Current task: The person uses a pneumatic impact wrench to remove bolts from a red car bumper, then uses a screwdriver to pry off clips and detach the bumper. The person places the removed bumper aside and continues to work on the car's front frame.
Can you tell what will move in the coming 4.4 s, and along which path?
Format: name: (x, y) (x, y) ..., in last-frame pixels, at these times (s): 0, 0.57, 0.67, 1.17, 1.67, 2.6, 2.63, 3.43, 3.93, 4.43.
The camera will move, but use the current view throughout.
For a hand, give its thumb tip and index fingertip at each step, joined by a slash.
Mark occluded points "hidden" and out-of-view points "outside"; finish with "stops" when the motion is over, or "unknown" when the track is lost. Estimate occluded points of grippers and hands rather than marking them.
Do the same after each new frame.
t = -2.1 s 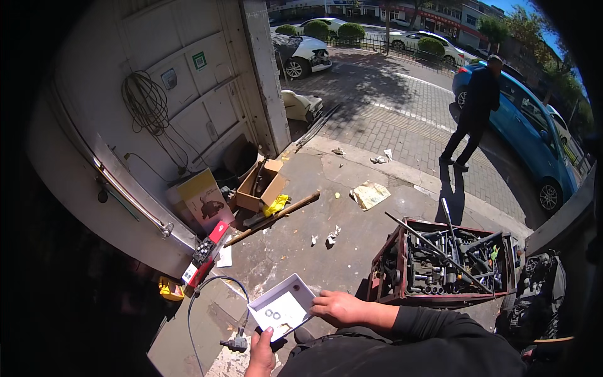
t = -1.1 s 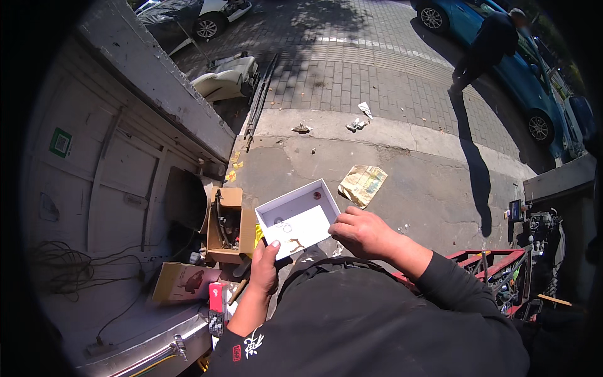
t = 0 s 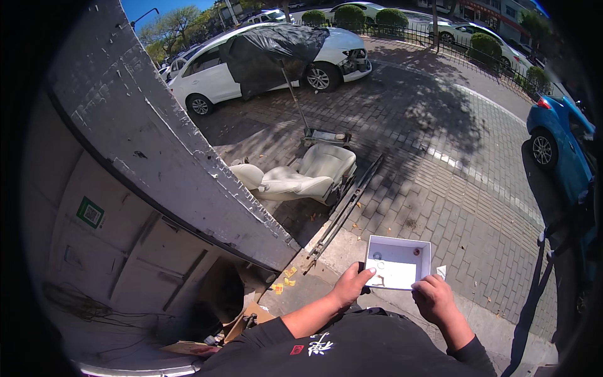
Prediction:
small white parts box: (398, 263) (354, 239) (364, 234) (410, 237) (457, 325) outside outside hidden hidden outside
left hand: (371, 267)/(373, 267) (333, 229)/(337, 233) (343, 226)/(345, 231) (403, 204)/(401, 208) (477, 309)/(467, 310) unknown
right hand: (415, 292)/(414, 288) (383, 236)/(381, 231) (391, 235)/(391, 231) (426, 248)/(429, 240) (457, 362)/(464, 359) unknown

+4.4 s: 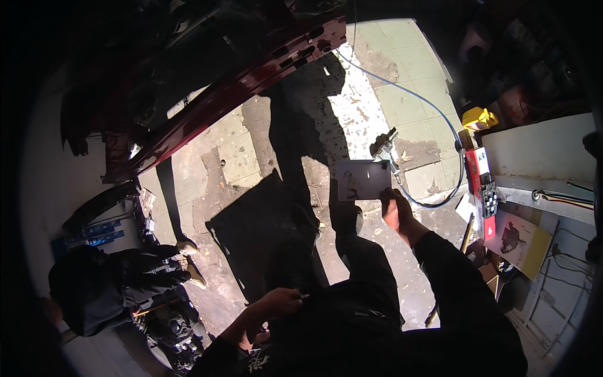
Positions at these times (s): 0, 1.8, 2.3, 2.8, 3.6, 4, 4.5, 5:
small white parts box: (364, 179) (342, 135) stops
grey pneumatic impact wrench: (385, 148) (385, 148) (390, 141) (393, 148) (373, 133) (346, 130) (336, 111) (328, 94)
right hand: (385, 201)/(382, 199) (324, 197)/(323, 195) (387, 141)/(388, 138) (390, 158)/(397, 149) (376, 149)/(381, 139) (336, 153)/(334, 143) (318, 145)/(315, 133) (313, 130)/(307, 114)

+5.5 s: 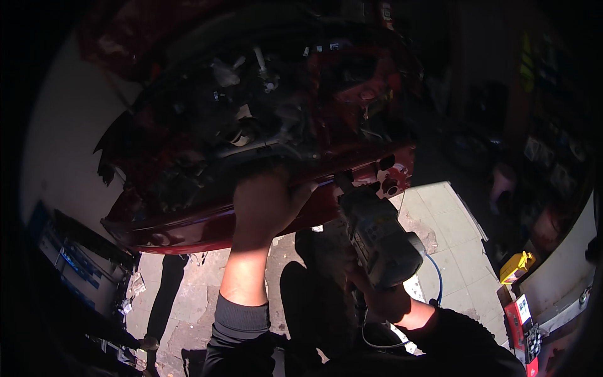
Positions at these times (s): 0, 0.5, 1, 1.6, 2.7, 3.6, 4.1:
grey pneumatic impact wrench: (379, 238) (377, 239) (382, 243) (386, 248) (405, 239) (416, 223) (422, 247)
left hand: (312, 184)/(288, 175) (305, 190)/(282, 179) (306, 192)/(281, 186) (310, 189)/(285, 180) (310, 190)/(283, 187) (361, 223)/(337, 184) (346, 222)/(338, 209)
right hand: (344, 268)/(347, 257) (338, 275)/(338, 270) (340, 281)/(340, 276) (346, 278)/(346, 278) (375, 276)/(370, 257) (404, 263)/(387, 248) (408, 290)/(394, 280)

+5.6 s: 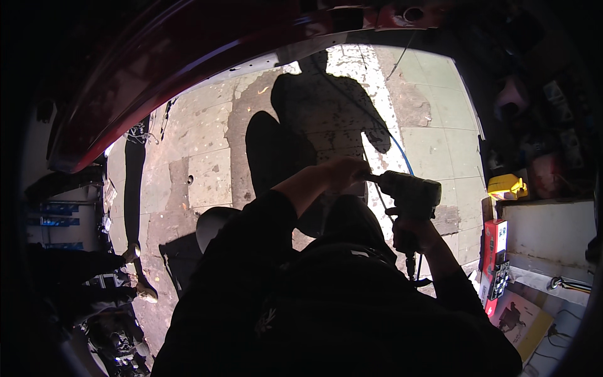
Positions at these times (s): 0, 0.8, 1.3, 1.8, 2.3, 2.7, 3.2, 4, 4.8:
grey pneumatic impact wrench: (411, 196) (421, 189) (369, 175) (361, 137) (362, 148) (370, 151) (385, 154) (371, 171) (351, 151)
left hand: (363, 179)/(366, 176) (351, 77)/(394, 81) (297, 22)/(370, 32) outside/(332, 6) outside (267, 5)/(350, 8) (279, 7)/(365, 9) (282, 18)/(349, 17) (274, 59)/outside
right hand: (399, 222)/(389, 213) (383, 206)/(379, 184) (372, 213)/(359, 173) (334, 194)/(313, 174) (320, 196)/(317, 172) (325, 205)/(317, 180) (331, 199)/(327, 181) (342, 202)/(333, 183) (366, 142)/(342, 146)

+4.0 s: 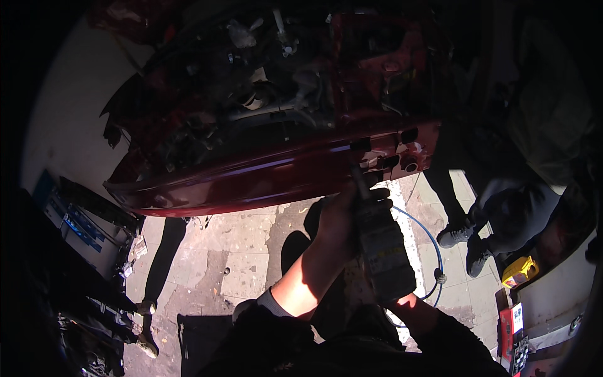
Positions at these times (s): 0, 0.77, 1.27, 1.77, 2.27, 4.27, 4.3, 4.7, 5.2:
grey pneumatic impact wrench: (383, 250) (374, 247) (367, 261) (396, 303) (389, 306) (450, 203) (448, 202) (450, 199) (456, 201)
left hand: (353, 182)/(377, 182) (347, 197)/(357, 166) (354, 198)/(361, 174) (380, 260)/(381, 263) (374, 273)/(374, 279) (404, 136)/(428, 145) stops
right hand: (368, 271)/(363, 262) (383, 242)/(369, 244) (372, 255)/(359, 256) (400, 311)/(398, 299) (392, 319)/(395, 301) (407, 228)/(406, 227) (406, 229)/(406, 227) (414, 230)/(413, 229) (422, 231)/(424, 224)

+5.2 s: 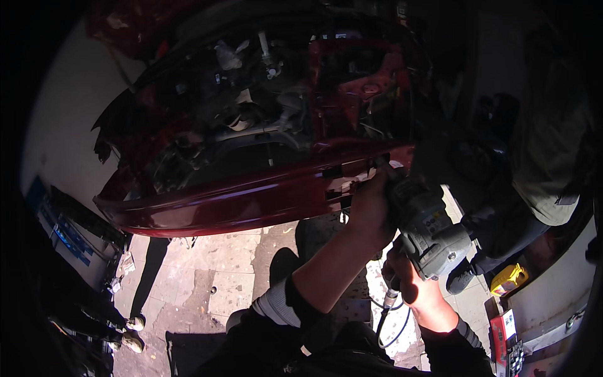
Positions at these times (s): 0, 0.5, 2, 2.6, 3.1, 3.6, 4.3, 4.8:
grey pneumatic impact wrench: (427, 228) (418, 234) (397, 306) (388, 303) (343, 326) (288, 324) (201, 348) hidden
blue air hose: (398, 330) (398, 330) (398, 330) (398, 330) (398, 330) (324, 350) (351, 328) hidden
left hand: (377, 168)/(402, 170) (376, 179)/(386, 164) (372, 296)/(372, 290) (365, 306)/(368, 301) (331, 344)/(328, 322) (284, 346)/(276, 327) (195, 367)/(200, 355) unknown
right hand: (393, 257)/(395, 251) (409, 246)/(407, 240) (391, 322)/(393, 312) (387, 323)/(387, 317) (344, 342)/(340, 330) (351, 336)/(344, 312) (403, 311)/(407, 296) outside/(112, 368)

